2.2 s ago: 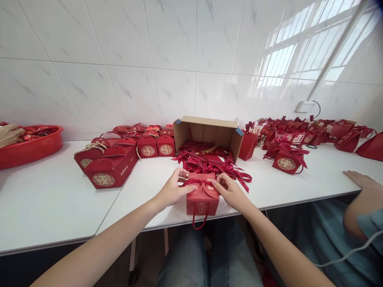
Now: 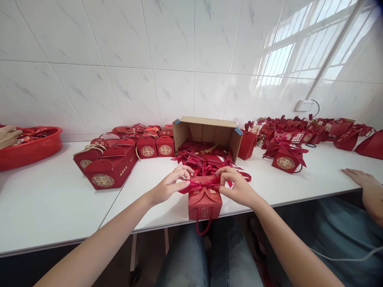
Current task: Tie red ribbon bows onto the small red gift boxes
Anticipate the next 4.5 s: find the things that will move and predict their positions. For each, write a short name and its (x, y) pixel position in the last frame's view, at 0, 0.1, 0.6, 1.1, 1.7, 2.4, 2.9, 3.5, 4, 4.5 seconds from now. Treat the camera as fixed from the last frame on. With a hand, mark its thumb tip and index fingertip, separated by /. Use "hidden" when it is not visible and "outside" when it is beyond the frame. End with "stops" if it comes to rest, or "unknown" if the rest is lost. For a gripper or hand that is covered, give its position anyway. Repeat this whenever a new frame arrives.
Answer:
red gift box with cord handle: (205, 200) (204, 200) (203, 201) (202, 199) (271, 164) stops
red gift box with gold emblem: (108, 172) (108, 172) (108, 172) (108, 172) (108, 172) (108, 172) (145, 176) (179, 185) (182, 187) (185, 188)
red satin ribbon: (203, 185) (203, 185) (203, 186) (202, 184) (276, 153) stops
red satin ribbon: hidden hidden hidden hidden hidden hidden hidden (212, 184) (243, 195) (238, 226)
left hand: (191, 181)/(187, 187) (192, 177)/(187, 186) (184, 177)/(185, 177) (178, 180)/(179, 170) (181, 185)/(178, 169) (121, 159)/(83, 153) (145, 173)/(128, 158) (171, 191)/(168, 176) unknown
right hand: (220, 188)/(225, 190) (220, 189)/(224, 191) (222, 193)/(227, 195) (216, 215)/(219, 174) (259, 172)/(289, 166) (252, 185)/(255, 180) (252, 186)/(255, 180) (212, 187)/(209, 184) (244, 207)/(237, 205) (281, 242)/(244, 221)

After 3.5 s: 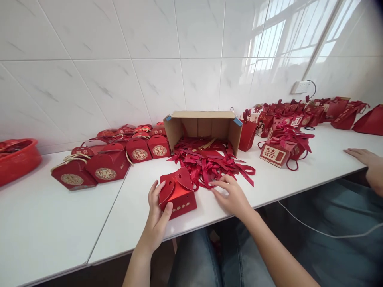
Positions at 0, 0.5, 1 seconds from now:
red gift box with gold emblem: (178, 194) (181, 195) (185, 197)
red satin ribbon: (214, 184) (254, 200) (256, 244)
right hand: (215, 189)/(211, 184) (259, 216)/(248, 212) (318, 268)/(261, 234)

